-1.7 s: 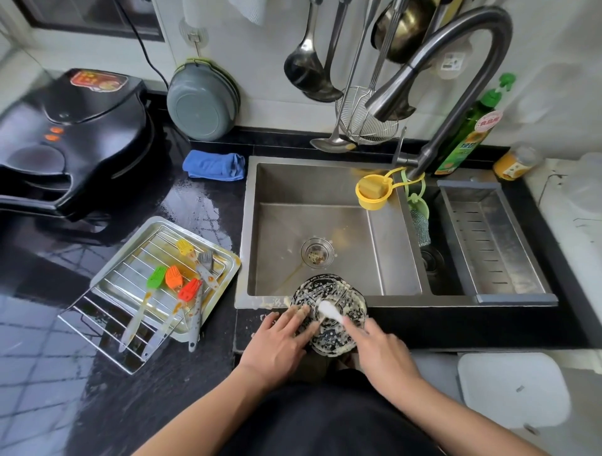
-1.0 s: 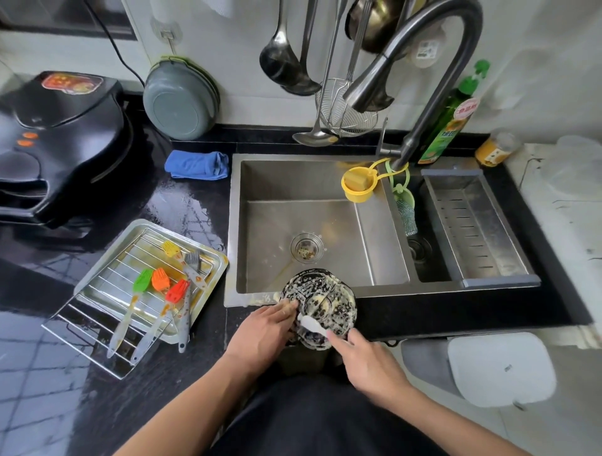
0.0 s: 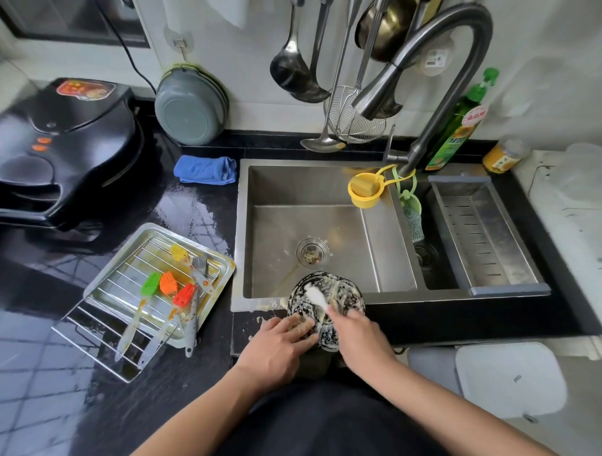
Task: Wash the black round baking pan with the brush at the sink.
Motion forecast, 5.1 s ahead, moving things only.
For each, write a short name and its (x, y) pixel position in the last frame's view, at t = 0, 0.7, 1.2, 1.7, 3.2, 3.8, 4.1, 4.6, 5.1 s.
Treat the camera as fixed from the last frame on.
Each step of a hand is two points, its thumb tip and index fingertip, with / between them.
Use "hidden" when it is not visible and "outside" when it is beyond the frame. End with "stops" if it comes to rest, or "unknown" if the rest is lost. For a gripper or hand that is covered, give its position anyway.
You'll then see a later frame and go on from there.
white cleaning brush: (327, 308) (324, 292) (299, 311) (343, 289) (375, 310) (361, 333) (359, 324) (337, 285) (338, 320)
left hand: (294, 362)/(314, 346) (294, 359)/(313, 342) (296, 354)/(317, 335) (299, 351)/(320, 333) (296, 363)/(316, 339) (321, 374)/(326, 333) (333, 378)/(332, 329) (331, 372)/(333, 330) (295, 330)/(301, 326)
right hand: (341, 326)/(327, 300) (343, 314)/(327, 284) (323, 327)/(304, 300) (358, 317)/(348, 283) (406, 332)/(379, 304) (396, 340)/(364, 324) (393, 327)/(362, 313) (369, 290)/(339, 280) (363, 319)/(337, 314)

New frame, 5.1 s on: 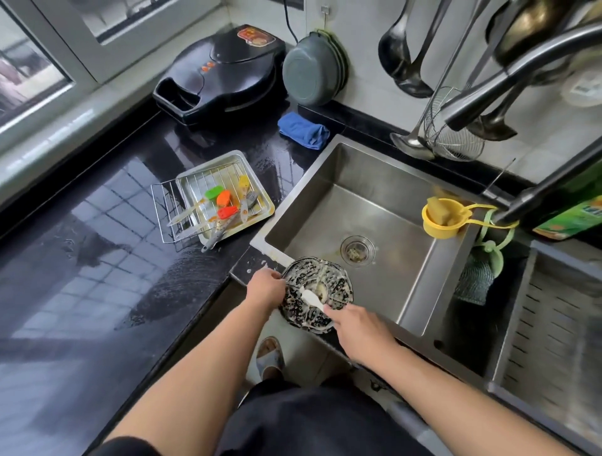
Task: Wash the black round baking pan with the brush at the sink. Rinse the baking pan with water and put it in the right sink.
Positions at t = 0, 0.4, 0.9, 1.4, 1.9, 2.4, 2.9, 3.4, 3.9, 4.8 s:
black round perforated baking pan: (316, 294) (324, 279) (308, 252) (317, 254) (225, 234) (210, 192) (371, 205) (366, 201) (360, 209) (362, 230)
white cleaning brush: (323, 307) (322, 305) (370, 274) (357, 266) (297, 214) (287, 198) stops
pull-out faucet spray head: (477, 100) (477, 100) (477, 100) (477, 100) (477, 100) (477, 100) (477, 100) (477, 100) (461, 121) (392, 212)
thin metal faucet lever: (499, 177) (499, 177) (499, 177) (499, 177) (499, 177) (499, 177) (498, 177) hidden hidden (483, 182)
left hand: (281, 287)/(286, 287) (286, 289)/(287, 284) (278, 280)/(274, 260) (280, 275)/(287, 258) (187, 249)/(198, 235) (182, 205)/(190, 196) (349, 207)/(359, 202) (353, 212)/(359, 205) (345, 216)/(351, 211) (344, 239)/(353, 233)
right hand: (341, 319)/(322, 300) (340, 319)/(327, 295) (392, 294)/(377, 265) (382, 285)/(363, 257) (301, 224)/(295, 207) (290, 206)/(296, 196) (484, 191)/(512, 179) (478, 154)/(495, 137) (476, 90)/(476, 104) (396, 194)/(403, 196)

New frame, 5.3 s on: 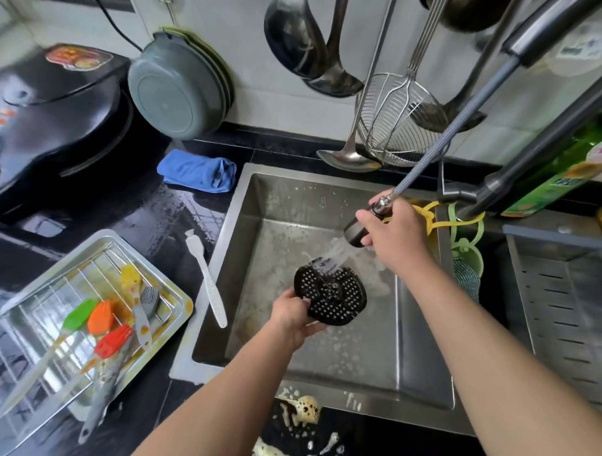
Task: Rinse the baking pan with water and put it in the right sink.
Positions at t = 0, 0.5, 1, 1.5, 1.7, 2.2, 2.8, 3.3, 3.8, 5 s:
black round perforated baking pan: (330, 292) (334, 291) (333, 292) (337, 265) (338, 275) (336, 292) (335, 299) (340, 300) (341, 283) (339, 292)
pull-out faucet spray head: (365, 224) (353, 232) (355, 238) (380, 248) (397, 242) (387, 226) (385, 241) (379, 255) (411, 243) (404, 241)
left hand: (306, 305)/(311, 287) (307, 307)/(316, 292) (305, 303)/(313, 291) (313, 280)/(321, 265) (313, 286)/(322, 272) (309, 298)/(316, 282) (321, 304)/(331, 295) (324, 317)/(331, 311) (338, 286)/(332, 289) (313, 295)/(316, 286)
right hand: (362, 208)/(371, 206) (350, 215)/(359, 213) (352, 222)/(359, 219) (373, 226)/(382, 228) (387, 225)/(400, 232) (378, 210)/(385, 211) (378, 221)/(387, 226) (371, 235)/(378, 238) (405, 224)/(413, 230) (397, 226)/(405, 228)

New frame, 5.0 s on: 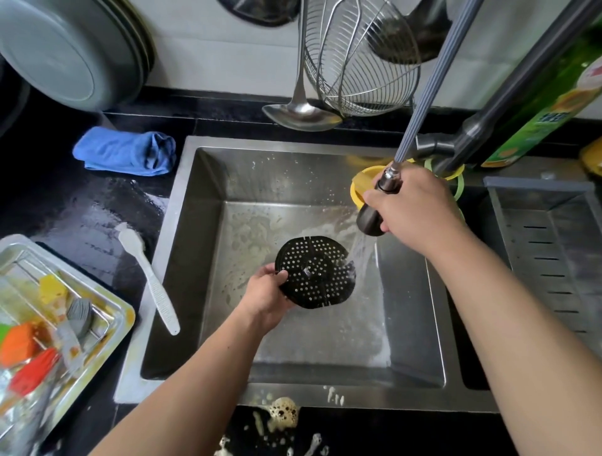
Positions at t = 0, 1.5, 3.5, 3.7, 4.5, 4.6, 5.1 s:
black round perforated baking pan: (315, 272) (325, 307) hidden (346, 307) (297, 280) (291, 284) (326, 292)
pull-out faucet spray head: (377, 207) (339, 222) (409, 227) (406, 235) (421, 238) (426, 252) (321, 247)
left hand: (286, 280)/(288, 269) (302, 292)/(309, 297) unknown
right hand: (367, 189)/(376, 191) (328, 203)/(337, 200) (393, 210)/(403, 208) (388, 219)/(397, 216) (403, 218)/(414, 218) (405, 233)/(419, 235) (324, 218)/(332, 215)

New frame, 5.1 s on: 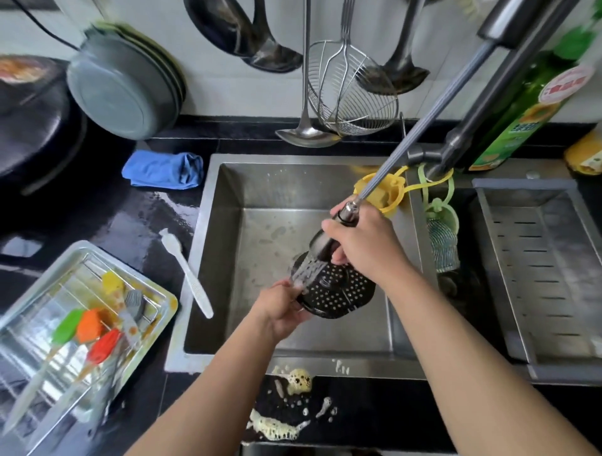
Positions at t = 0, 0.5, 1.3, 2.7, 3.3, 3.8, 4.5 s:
black round perforated baking pan: (333, 284) (326, 278) (292, 270) (336, 262) (342, 259) (348, 264) (288, 231)
pull-out faucet spray head: (325, 243) (354, 240) (444, 212) (433, 187) (442, 201) (397, 187) (418, 114)
left hand: (301, 294)/(309, 281) (299, 287)/(307, 272) (282, 282)/(293, 267) (303, 284)/(310, 273) (312, 286)/(316, 269) (318, 288)/(325, 272) (248, 279)/(263, 266)
right hand: (327, 220)/(333, 217) (344, 226)/(350, 223) (394, 215)/(399, 210) (359, 203)/(363, 194) (365, 214)/(373, 203) (331, 199)/(337, 190) (422, 156)/(409, 135)

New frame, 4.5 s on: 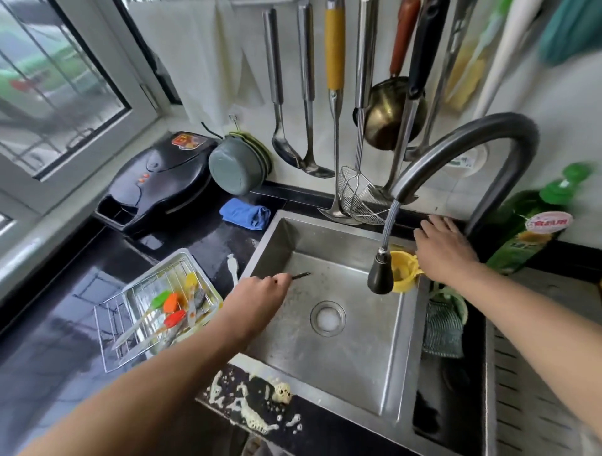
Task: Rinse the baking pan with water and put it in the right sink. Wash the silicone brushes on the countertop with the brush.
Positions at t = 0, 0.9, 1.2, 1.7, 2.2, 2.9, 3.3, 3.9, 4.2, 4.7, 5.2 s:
black round perforated baking pan: (293, 277) (535, 380) (542, 379) hidden hidden (498, 370) stops
white cleaning brush: (234, 274) (234, 274) (234, 274) (234, 274) (233, 278) (277, 327) (293, 364) (252, 393) (243, 407) (259, 398) (254, 393)
yellow silicone brush: (192, 298) (192, 298) (192, 298) (192, 298) (192, 298) (188, 288) (198, 321) (242, 389) (242, 391) stops
left hand: (264, 301)/(275, 295) (444, 348)/(447, 342) (382, 369)/(390, 364) (212, 374)/(205, 377) (123, 341)/(132, 338) (192, 296)/(181, 305) (197, 319)/(193, 326) (237, 388)/(229, 409) (232, 392)/(232, 405) (228, 396)/(234, 401) (227, 396)/(233, 401)
right hand: (425, 248)/(421, 229) (532, 430)/(534, 426) (543, 417)/(539, 411) (293, 358)/(294, 359) (234, 288)/(242, 279) (283, 343)/(283, 333) (300, 378)/(299, 360) (262, 426)/(255, 388) (260, 447)/(253, 403) (266, 444)/(259, 398) (261, 418)/(259, 387)

